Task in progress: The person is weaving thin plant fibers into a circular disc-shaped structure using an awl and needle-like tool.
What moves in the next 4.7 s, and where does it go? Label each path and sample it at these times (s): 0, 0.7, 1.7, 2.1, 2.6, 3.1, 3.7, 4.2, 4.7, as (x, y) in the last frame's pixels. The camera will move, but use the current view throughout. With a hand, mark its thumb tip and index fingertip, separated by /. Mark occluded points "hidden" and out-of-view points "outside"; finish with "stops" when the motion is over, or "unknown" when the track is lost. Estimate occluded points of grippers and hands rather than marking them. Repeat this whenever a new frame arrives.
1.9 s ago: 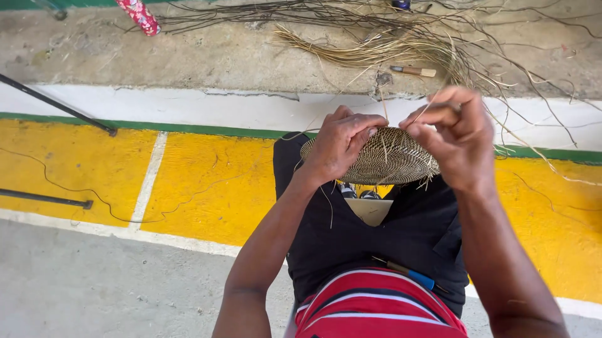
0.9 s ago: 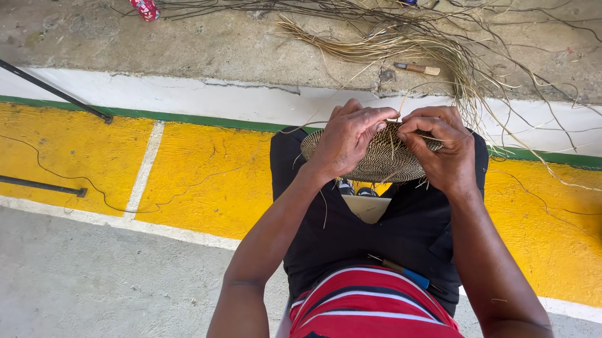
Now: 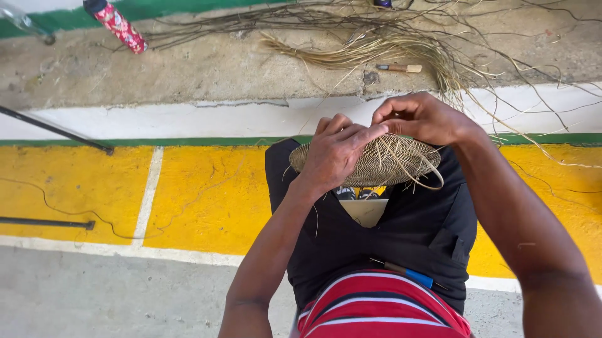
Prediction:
thin pale weaving fiber: (414, 174) (383, 128) (383, 122) (382, 119) (380, 108) (400, 154) (379, 92) (359, 50) hidden
left hand: (368, 144)/(386, 125) (368, 135)/(385, 121) (361, 122)/(370, 113) (359, 133)/(375, 114) (361, 135)/(374, 116) (358, 134)/(377, 119) (359, 131)/(380, 118) (358, 128)/(375, 119) (355, 117)/(365, 105)
right hand: (387, 124)/(379, 120) (385, 112)/(375, 107) unknown

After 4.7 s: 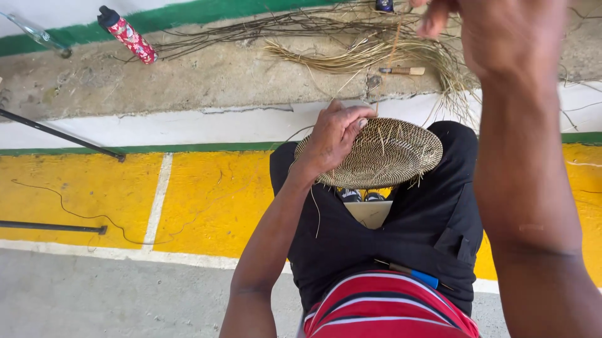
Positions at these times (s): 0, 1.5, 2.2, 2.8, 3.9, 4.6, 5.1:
thin pale weaving fiber: hidden (389, 142) (383, 132) (370, 57) (408, 120) (386, 154) (384, 130)
left hand: (364, 118)/(373, 107) (368, 129)/(379, 118) (368, 128)/(378, 119) (360, 121)/(368, 110) (366, 128)/(376, 114) (367, 133)/(378, 122) (367, 133)/(379, 123)

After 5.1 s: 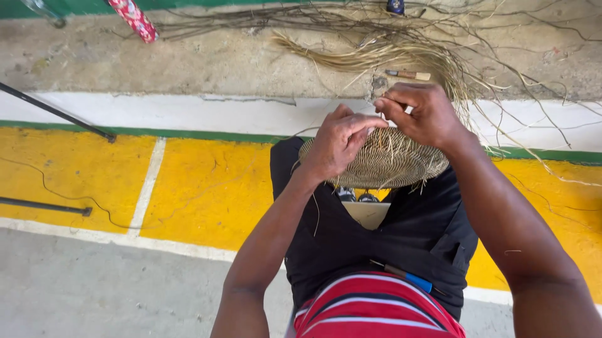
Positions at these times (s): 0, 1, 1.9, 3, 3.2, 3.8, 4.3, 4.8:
woven fiber disc: (373, 158) (376, 171) (374, 183) (372, 175) (369, 172) (372, 162) stops
thin pale weaving fiber: (388, 131) (390, 129) (390, 129) (389, 130) (398, 135) (419, 139) (445, 116) (409, 118)
long dark fiber strand: (171, 214) (171, 214) (232, 141) (205, 113) (197, 117) (215, 116) (221, 117) (223, 120)
left hand: (370, 133)/(384, 123) (351, 160)/(345, 154) (374, 181)/(350, 176) (382, 159)/(383, 153) (383, 150)/(382, 142) (381, 135)/(401, 127) stops
right hand: (380, 105)/(379, 108) (400, 159)/(403, 151) (399, 184)/(408, 176) (399, 128)/(398, 130) (412, 118)/(405, 121) (450, 125)/(467, 115) (559, 49)/(541, 48) (413, 124)/(416, 117)

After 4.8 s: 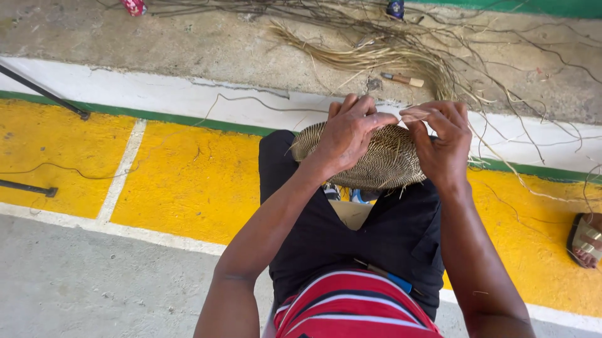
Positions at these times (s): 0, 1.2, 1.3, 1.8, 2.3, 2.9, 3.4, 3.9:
thin pale weaving fiber: (410, 109) (415, 111) (416, 110) (417, 109) (417, 109) (400, 161) (391, 124) (389, 88)
left hand: (377, 128)/(396, 122) (376, 128)/(395, 120) (376, 128)/(395, 120) (377, 128)/(395, 119) (376, 127)/(396, 119) (372, 137)/(396, 129) (376, 134)/(382, 129) (371, 131)/(382, 125)
right hand: (411, 117)/(415, 110) (393, 134)/(400, 130) (394, 133)/(402, 131) (391, 136)/(399, 131) (393, 132)/(402, 127) (393, 126)/(385, 117) (388, 105)/(389, 113) (394, 16)/(400, 38)

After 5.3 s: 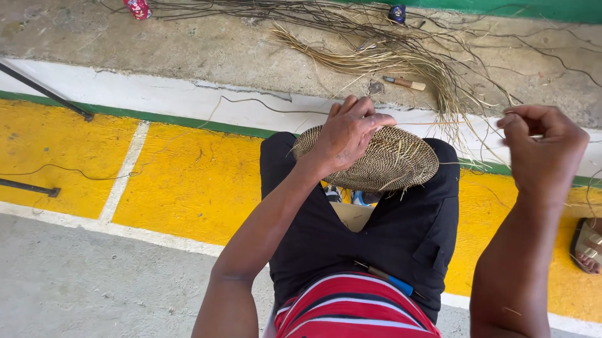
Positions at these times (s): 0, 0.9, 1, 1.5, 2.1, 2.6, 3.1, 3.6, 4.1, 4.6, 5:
thin pale weaving fiber: (444, 123) (419, 107) (419, 107) (406, 112) (405, 114) (408, 102) (396, 100) (399, 108) (396, 117) (390, 104) (389, 105)
blue-handled knife: (390, 279) (390, 279) (390, 279) (390, 279) (390, 279) (377, 268) (374, 261) (406, 178) (401, 189) (399, 178) (399, 182)
long dark fiber strand: (221, 97) (219, 94) (222, 97) (223, 98) (224, 96) (227, 95) (235, 100) (211, 85) (223, 87) (228, 99) (220, 95)
left hand: (373, 129)/(393, 122) (380, 136)/(380, 119) (381, 136)/(378, 120) (381, 136)/(373, 124) (383, 139)/(375, 126) (389, 133)/(377, 121) (387, 142)/(375, 126) (389, 152)/(382, 139) (385, 155)/(381, 144) (381, 152)/(370, 138) (381, 152)/(371, 141)
right hand: (500, 123)/(499, 117) (400, 132)/(409, 129) (399, 133)/(408, 130) (398, 133)/(413, 131) (397, 139)/(404, 135) (384, 267)/(379, 258) (385, 269)/(378, 256) (399, 178)/(400, 153) (403, 175)/(392, 159) (392, 179)/(392, 152) (394, 177)/(390, 155)

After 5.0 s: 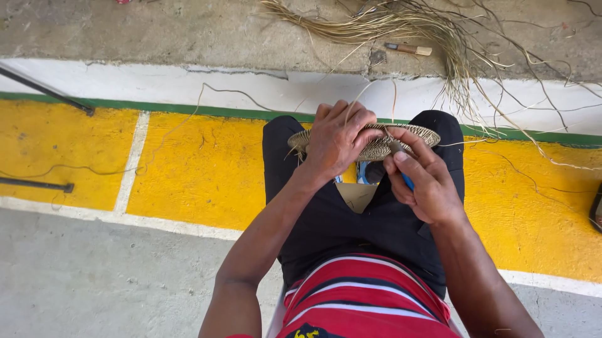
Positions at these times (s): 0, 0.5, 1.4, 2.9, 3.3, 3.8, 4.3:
woven fiber disc: (364, 141) (365, 141) (365, 143) (364, 142) (365, 145) (365, 159) (362, 159)
thin pale weaving fiber: (389, 80) (391, 79) (392, 84) (394, 85) (388, 86) (366, 117) (371, 115)
blue-handled knife: (402, 165) (398, 161) (394, 162) (389, 166) (384, 252) (395, 251) (395, 251)
long dark fiber strand: (204, 84) (209, 80) (211, 82) (208, 91) (212, 89) (210, 87) (191, 93)
left hand: (382, 133)/(371, 121) (383, 134)/(370, 120) (375, 134)/(365, 124) (375, 133)/(371, 118) (374, 135)/(367, 127) (364, 157)/(352, 149) (375, 157)/(351, 152)
right hand: (397, 159)/(393, 134) (392, 163)/(392, 134) (388, 161)/(388, 135) (384, 167)/(384, 136) (391, 254)/(389, 245) (388, 158)/(397, 152) (389, 158)/(399, 151)

